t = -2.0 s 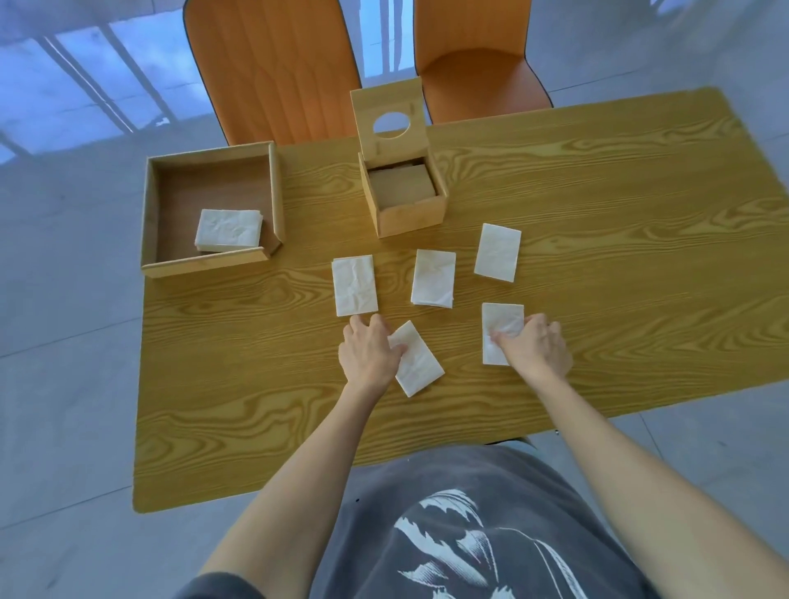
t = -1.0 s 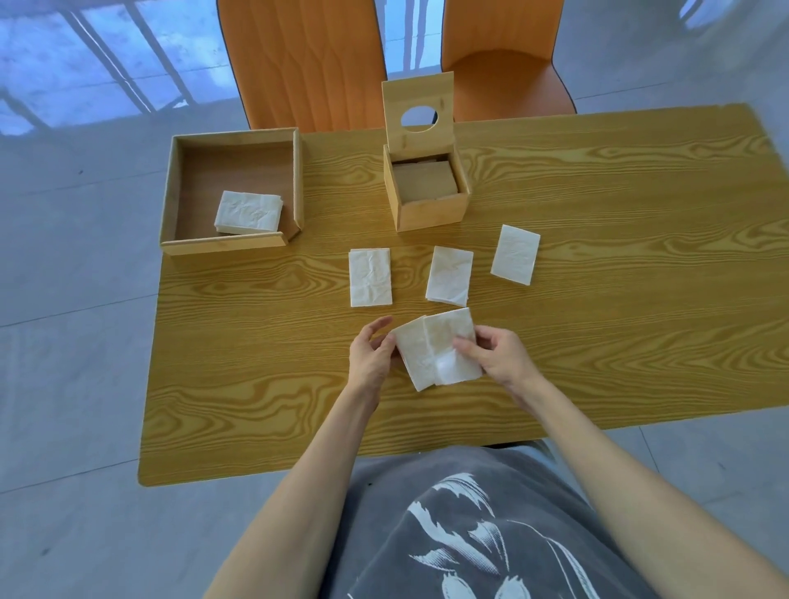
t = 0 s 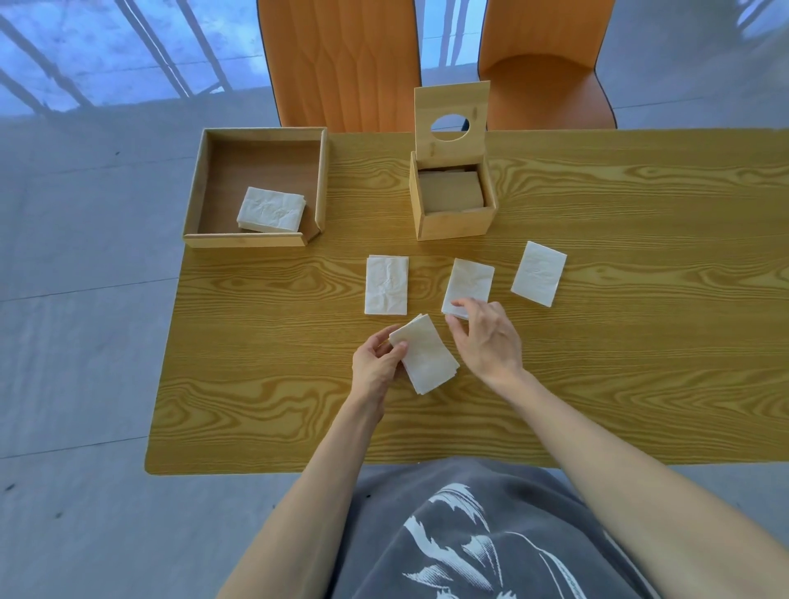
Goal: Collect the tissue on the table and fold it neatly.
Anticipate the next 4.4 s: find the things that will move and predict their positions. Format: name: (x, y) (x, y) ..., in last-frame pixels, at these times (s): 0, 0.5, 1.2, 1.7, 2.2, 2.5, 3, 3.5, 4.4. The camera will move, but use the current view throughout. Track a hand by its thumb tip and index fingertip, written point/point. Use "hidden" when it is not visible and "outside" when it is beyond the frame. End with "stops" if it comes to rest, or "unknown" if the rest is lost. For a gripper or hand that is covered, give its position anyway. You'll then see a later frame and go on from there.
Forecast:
white folded tissue: (424, 354) (407, 359) (396, 362) (387, 364) (363, 358) (355, 358) (357, 358) (373, 358) (438, 319)
white folded tissue: (467, 287) (470, 316) (437, 323) (392, 357) hidden hidden hidden hidden hidden
white folded tissue: (386, 285) (386, 285) (386, 285) (386, 285) (386, 285) (386, 283) (388, 291) (376, 347) hidden
left hand: (406, 345)/(400, 331) (387, 345)/(391, 339) (369, 348)/(380, 344) (374, 348)/(369, 339) (350, 352)/(339, 341) (340, 349)/(332, 342) (335, 350)/(336, 343) (345, 345)/(355, 342) (427, 315)/(414, 305)
right hand: (452, 312)/(459, 301) (475, 323)/(506, 311) (443, 330)/(445, 320) (396, 360)/(401, 349) (390, 297)/(408, 296) (383, 293)/(412, 287) (398, 304)/(404, 289) (390, 361)/(394, 339) (536, 275)/(544, 278)

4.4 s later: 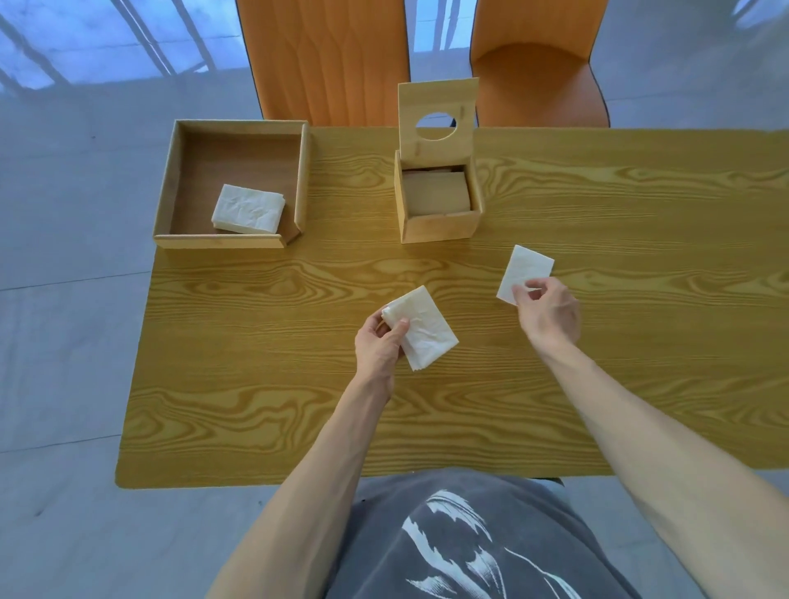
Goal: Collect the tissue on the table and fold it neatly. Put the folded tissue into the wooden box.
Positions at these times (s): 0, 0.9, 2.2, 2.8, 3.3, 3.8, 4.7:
white folded tissue: (420, 327) (421, 330) (419, 330) (426, 330) (436, 320) (449, 180) (438, 186)
white folded tissue: (525, 275) (504, 278) hidden hidden hidden hidden hidden
left hand: (409, 323)/(397, 311) (399, 317)/(397, 311) (401, 340)/(399, 306) (404, 342)/(413, 321) (410, 326)/(411, 312) (422, 163)/(413, 164) (407, 179)/(388, 170)
right hand: (521, 283)/(530, 285) (508, 292)/(518, 281) (429, 343)/(435, 321) (443, 338)/(441, 318) (455, 323)/(453, 309) (472, 175)/(476, 159) (456, 177)/(469, 156)

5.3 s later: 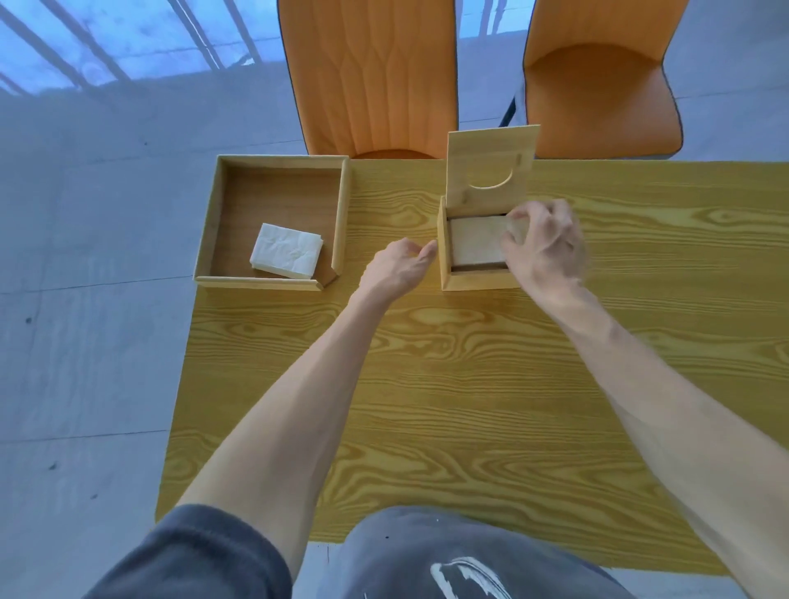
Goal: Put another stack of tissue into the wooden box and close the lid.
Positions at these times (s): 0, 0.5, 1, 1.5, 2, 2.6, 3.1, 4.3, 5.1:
stack of white tissues: (286, 251) (286, 251) (284, 250) (281, 253) (276, 249) (294, 250) (396, 260) (482, 241) (479, 245)
left hand: (437, 240)/(423, 251) (272, 245)/(269, 263) (260, 235)/(235, 216) (269, 250)/(268, 247) (260, 260)/(260, 232) (268, 256)/(271, 245) (366, 261)/(359, 244) (458, 223)/(434, 198) (449, 223)/(451, 181)
right hand: (509, 233)/(519, 217) (332, 240)/(332, 241) (290, 255)/(303, 254) (294, 259)/(303, 241) (292, 250)/(281, 232) (310, 244)/(304, 239) (411, 262)/(420, 242) (516, 219)/(534, 210) (522, 227)/(535, 175)

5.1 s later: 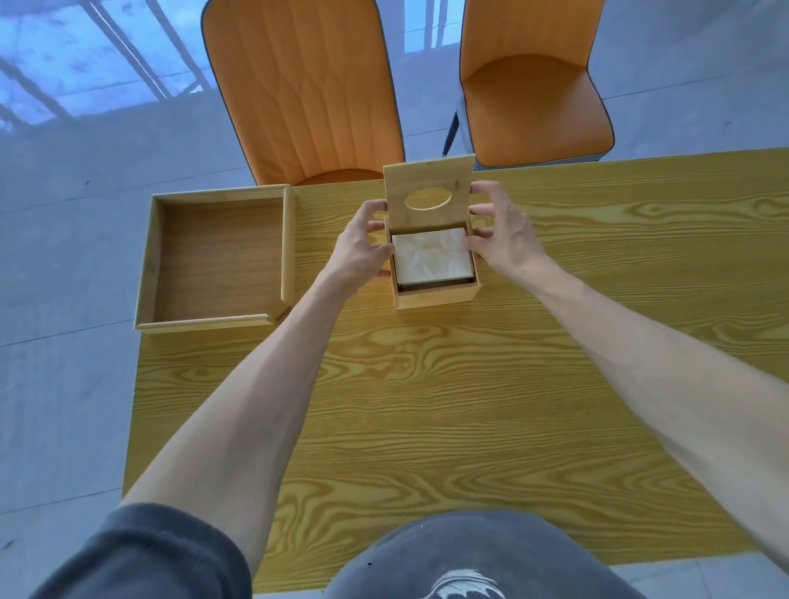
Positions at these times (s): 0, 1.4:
wooden lid with oval hole: (428, 196) (436, 242)
left hand: (394, 245)/(392, 204) (403, 258)/(392, 252)
right hand: (466, 242)/(472, 190) (467, 257)/(478, 241)

